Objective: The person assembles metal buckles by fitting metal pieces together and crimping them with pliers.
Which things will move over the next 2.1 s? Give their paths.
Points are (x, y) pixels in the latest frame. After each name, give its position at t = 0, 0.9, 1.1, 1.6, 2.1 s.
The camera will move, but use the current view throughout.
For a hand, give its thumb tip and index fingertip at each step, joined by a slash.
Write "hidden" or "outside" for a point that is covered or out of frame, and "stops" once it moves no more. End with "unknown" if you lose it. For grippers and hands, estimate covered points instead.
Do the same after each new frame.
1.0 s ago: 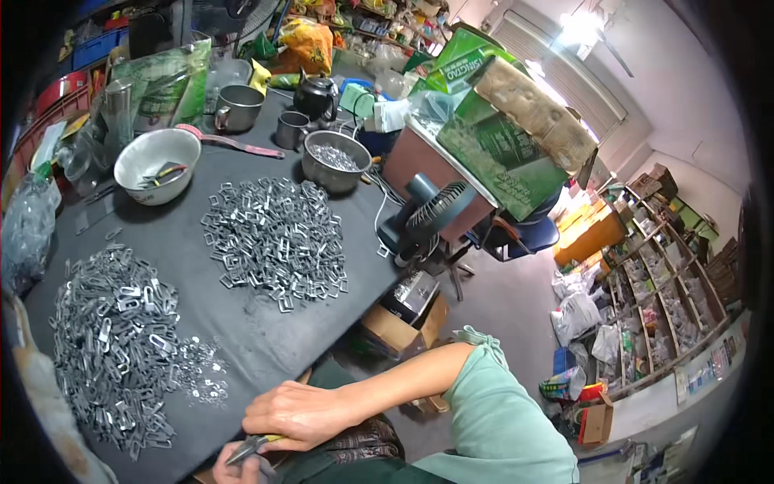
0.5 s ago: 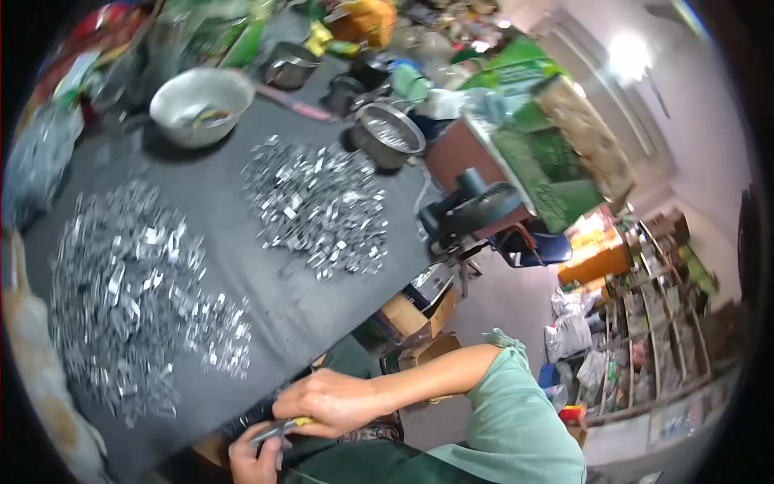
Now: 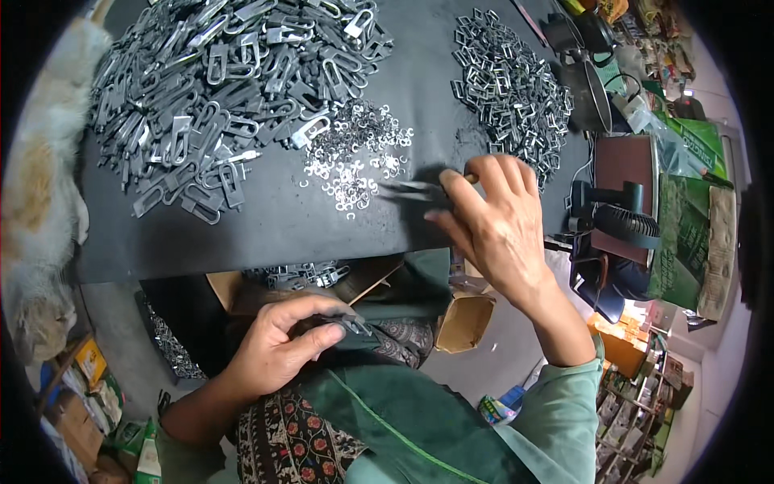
yellow-handled pliers: (433, 192) (430, 199) (435, 259) (432, 295) (538, 215)
metal buckle assembly: (348, 324) (352, 318) (374, 290) (386, 303) (282, 276)
small silver retaining clip: hidden (388, 196) (390, 272) hidden hidden
left hand: (340, 329)/(350, 319) (347, 329)/(353, 317) (366, 295)/(375, 286) (372, 311)/(381, 293) (280, 284)/(279, 257)
right hand: (440, 215)/(452, 187) (444, 221)/(460, 202) (450, 274)/(468, 245) (439, 311)/(457, 283) (531, 212)/(540, 221)

